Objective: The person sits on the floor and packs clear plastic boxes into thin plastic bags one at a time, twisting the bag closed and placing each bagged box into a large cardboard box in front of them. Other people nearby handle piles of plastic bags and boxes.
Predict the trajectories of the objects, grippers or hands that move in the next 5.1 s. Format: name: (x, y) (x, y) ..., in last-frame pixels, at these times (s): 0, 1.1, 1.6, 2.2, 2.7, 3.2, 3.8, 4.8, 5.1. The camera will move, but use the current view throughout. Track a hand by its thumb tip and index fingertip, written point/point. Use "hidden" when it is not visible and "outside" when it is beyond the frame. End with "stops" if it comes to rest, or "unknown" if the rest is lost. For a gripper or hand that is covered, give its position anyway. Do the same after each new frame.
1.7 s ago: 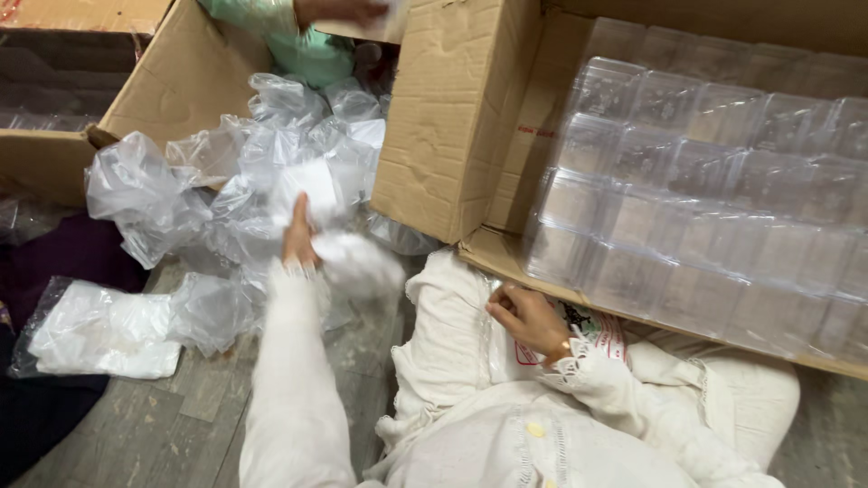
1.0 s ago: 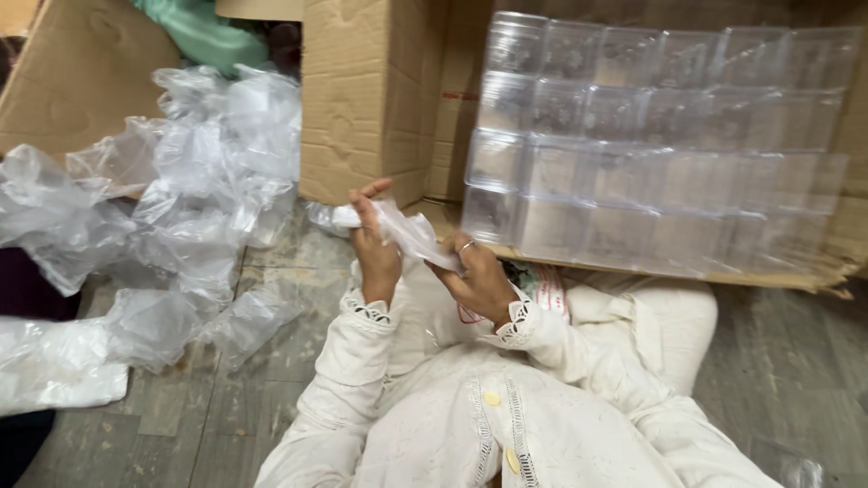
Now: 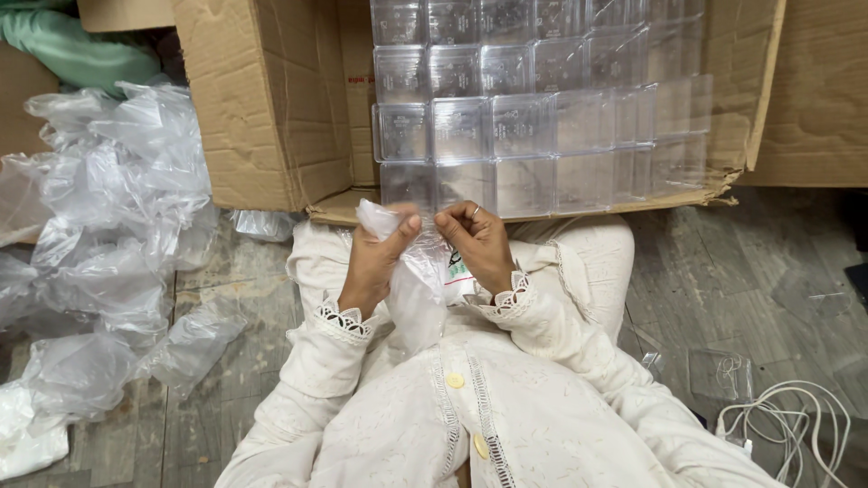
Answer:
bunch of flat thin plastic bags: (414, 278) (423, 287) (427, 287) (444, 218) (357, 321) (343, 370) (196, 223) (410, 315) (428, 274)
thin clear plastic bag: hidden hidden hidden (409, 137) (310, 256) (314, 294) (104, 173) hidden hidden
thin clear plastic bag: hidden hidden hidden hidden hidden hidden hidden (433, 289) (451, 229)
left hand: (411, 221)/(410, 213) (437, 237)/(435, 236) (439, 230)/(434, 244) (433, 124)/(433, 120) (300, 260)/(309, 257) (321, 282)/(344, 289) (126, 144)/(150, 167) (384, 255)/(406, 268) (415, 183)/(418, 178)
right hand: (442, 219)/(439, 221) (455, 233)/(451, 231) (465, 216)/(457, 231) (477, 102)/(479, 105) (359, 239)/(364, 244) (371, 252)/(371, 260) (345, 237)/(354, 233) (456, 232)/(458, 255) (486, 188)/(492, 183)

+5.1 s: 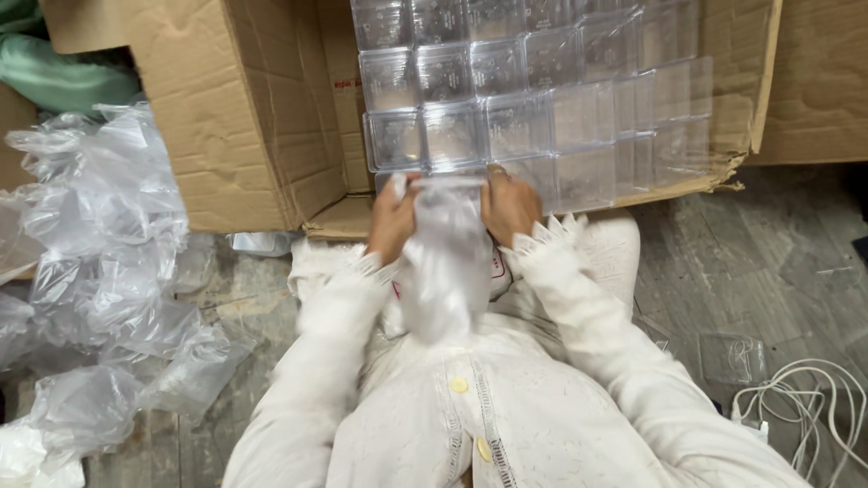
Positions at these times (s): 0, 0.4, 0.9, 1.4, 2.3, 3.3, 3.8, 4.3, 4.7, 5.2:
bunch of flat thin plastic bags: (431, 278) (443, 291) (426, 337) (193, 258) (432, 272) (475, 278) (437, 225) (427, 278) (413, 305) (363, 371)
thin clear plastic bag: (452, 230) (452, 257) (436, 267) (61, 215) hidden hidden hidden hidden hidden hidden
thin clear plastic bag: hidden hidden hidden hidden hidden hidden (503, 167) (399, 188) (410, 243) (361, 295)
left hand: (411, 187)/(414, 181) (413, 229)/(413, 229) (397, 294)/(424, 293) (71, 193)/(100, 215) (423, 221)/(419, 201) (465, 219)/(473, 222) (459, 128)/(467, 127) (379, 191)/(383, 172) (365, 226)/(373, 214) (305, 313)/(330, 300)
right hand: (484, 187)/(490, 180) (484, 222)/(484, 233) (396, 243)/(401, 250) (392, 235)/(401, 236) (449, 204)/(451, 191) (513, 206)/(499, 218) (544, 122)/(546, 109) (468, 173)/(471, 179) (439, 198)/(430, 200) (338, 242)/(354, 245)

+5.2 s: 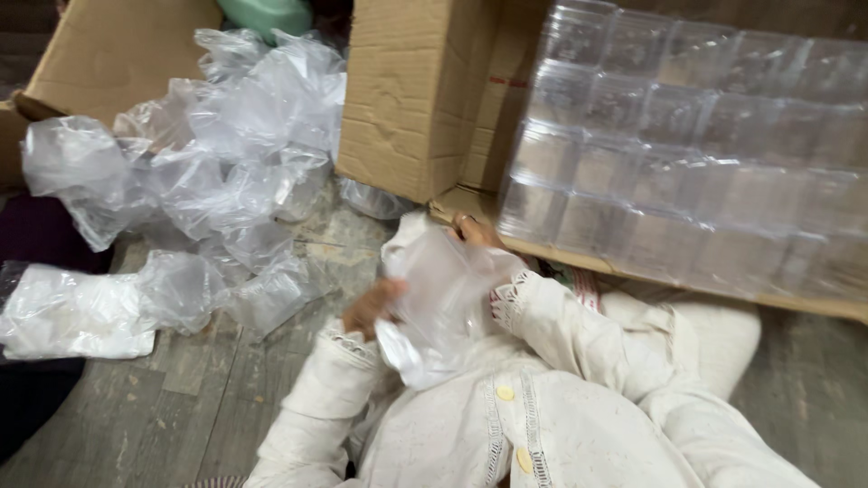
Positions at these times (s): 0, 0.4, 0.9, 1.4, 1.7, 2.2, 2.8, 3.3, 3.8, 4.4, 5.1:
bunch of flat thin plastic bags: (414, 355) (304, 171) (425, 189) (533, 266) (538, 285) (544, 301) (500, 311) (550, 342) (505, 365) (319, 145) (543, 279)
thin clear plastic bag: (441, 285) (228, 101) hidden hidden hidden hidden hidden hidden hidden hidden hidden
thin clear plastic bag: hidden hidden hidden hidden hidden hidden (568, 306) (583, 310) (569, 324) (259, 77) hidden
left hand: (384, 281)/(405, 277) (238, 70)/(238, 99) (372, 157)/(380, 122) (539, 209)/(541, 187) (541, 215)/(540, 211) (554, 241)/(547, 240) (534, 256)/(542, 251) (566, 262)/(567, 256) (521, 335)/(521, 343) (266, 36)/(261, 72) (552, 222)/(544, 218)
right hand: (445, 230)/(457, 238) (484, 235)/(489, 236) (458, 227)/(466, 205) (560, 205)/(558, 223) (573, 231)/(569, 226) (592, 249)/(588, 252) (633, 281)/(634, 267) (642, 285)/(635, 289) (569, 270)/(565, 271) (531, 235)/(533, 241) (582, 221)/(573, 227)

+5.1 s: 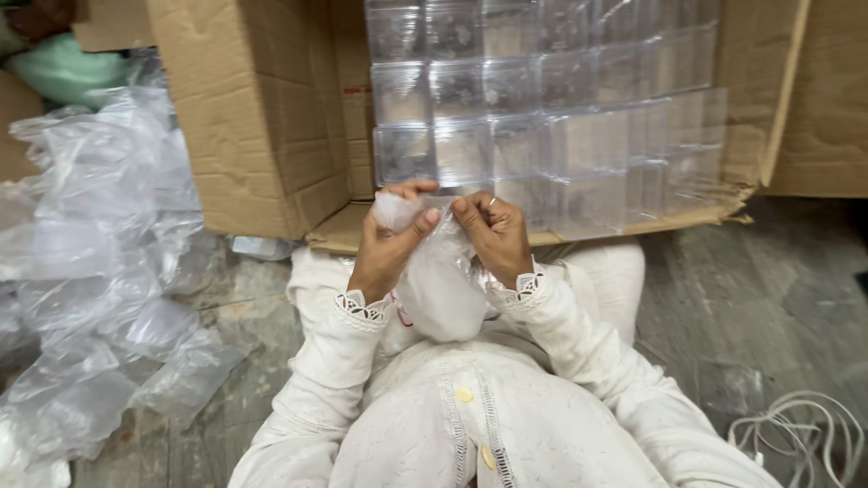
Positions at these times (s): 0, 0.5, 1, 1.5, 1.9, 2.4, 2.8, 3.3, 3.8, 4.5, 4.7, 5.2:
bunch of flat thin plastic bags: (438, 271) (481, 292) (535, 216) (420, 329) (378, 355) (323, 356) (209, 268) (372, 272) (445, 278) (453, 324) (433, 312) (474, 293)
thin clear plastic bag: hidden hidden (546, 152) (373, 244) (342, 303) (304, 280) (133, 195) hidden hidden hidden hidden hidden
thin clear plastic bag: hidden hidden hidden hidden hidden hidden hidden hidden hidden (471, 294) (483, 283) (506, 228)
left hand: (427, 216)/(421, 214) (490, 224)/(491, 245) (548, 123)/(542, 114) (355, 216)/(356, 204) (336, 284)/(360, 278) (271, 290)/(284, 274) (123, 202)/(146, 237) (308, 200)/(327, 181) (437, 227)/(432, 232) (421, 247)/(432, 260) (439, 223)/(447, 219) (465, 193)/(467, 208)
right hand: (457, 206)/(452, 214) (518, 227)/(512, 233) (631, 111)/(633, 108) (461, 203)/(460, 206) (395, 260)/(397, 261) (440, 221)/(449, 211) (521, 213)/(577, 162) (431, 231)/(451, 171) (461, 231)/(464, 223) (502, 240)/(489, 238) (530, 216)/(531, 204) (530, 186)/(528, 194)

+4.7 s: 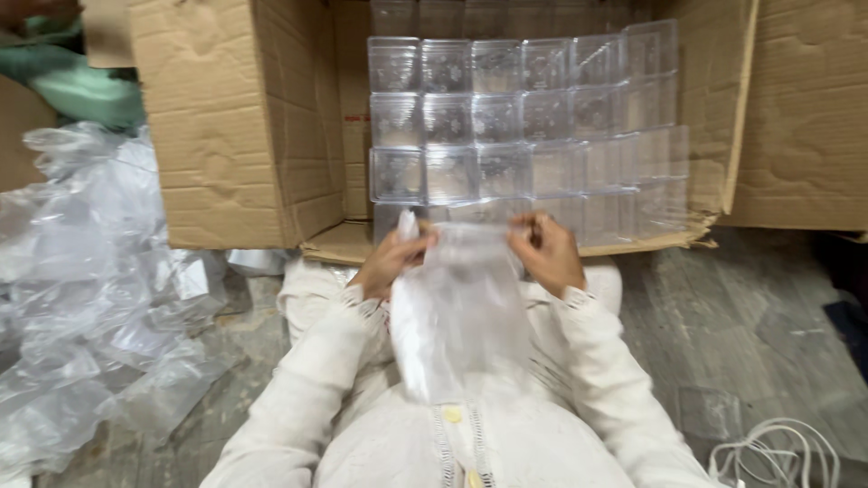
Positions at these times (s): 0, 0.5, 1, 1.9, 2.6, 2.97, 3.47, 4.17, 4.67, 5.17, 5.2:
bunch of flat thin plastic bags: (418, 325) (460, 311) (463, 325) (127, 271) (346, 164) (342, 166) (349, 153) (310, 262) (349, 305) (405, 330) (401, 329)
row of clear plastic boxes: (525, 64) (525, 64) (525, 64) (525, 64) (499, 81) (494, 76) (496, 78) (500, 165) (517, 230) (544, 229) (544, 229)
thin clear plastic bag: (468, 298) (491, 249) (466, 290) (86, 191) hidden hidden hidden hidden hidden hidden hidden
left hand: (427, 240)/(435, 236) (454, 215)/(455, 229) (439, 251)/(448, 260) (111, 180)/(47, 215) (380, 98)/(341, 112) (374, 90)/(333, 109) (385, 93)/(339, 103) (355, 190)/(315, 203) (385, 248)/(344, 228) (408, 266)/(405, 243) (411, 274)/(402, 249)
right hand: (513, 236)/(514, 225) (514, 211)/(513, 218) (497, 245)/(494, 246) (478, 226)/(476, 225) (621, 91)/(663, 38) (609, 89)/(654, 31) (599, 92)/(644, 36) (660, 190)/(716, 130) (650, 231)/(717, 175) (441, 264)/(445, 260) (449, 257)/(456, 255)

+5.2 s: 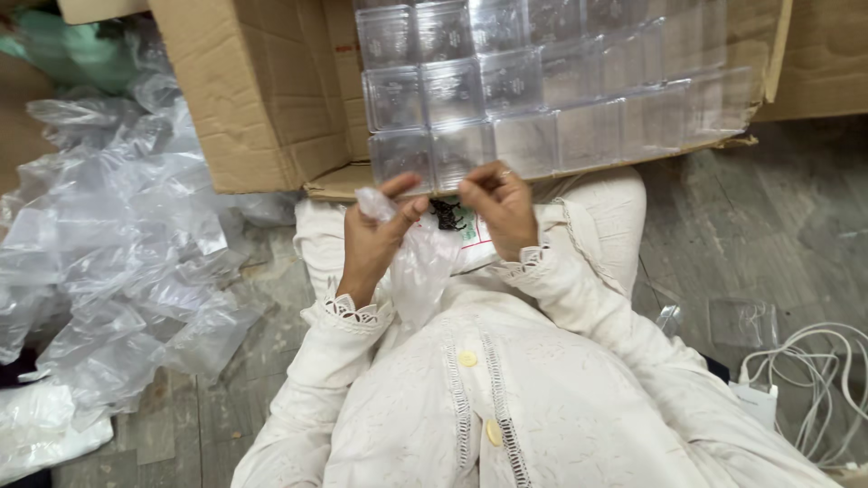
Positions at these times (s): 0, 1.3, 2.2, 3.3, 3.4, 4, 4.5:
bunch of flat thin plastic bags: (418, 260) (427, 256) (405, 268) (295, 208) (300, 202) (410, 227) (420, 240)
left hand: (421, 203)/(411, 180) (418, 215)/(427, 224) (386, 208)/(390, 219) (203, 166)/(237, 149) (218, 177)/(245, 148) (393, 180)/(392, 172) (406, 188)/(405, 182)
right hand: (459, 181)/(466, 179) (461, 194)/(458, 205) (438, 188)/(443, 194) (331, 222)/(328, 176) (332, 226)/(331, 190) (436, 159)/(433, 160) (429, 182)/(430, 190)

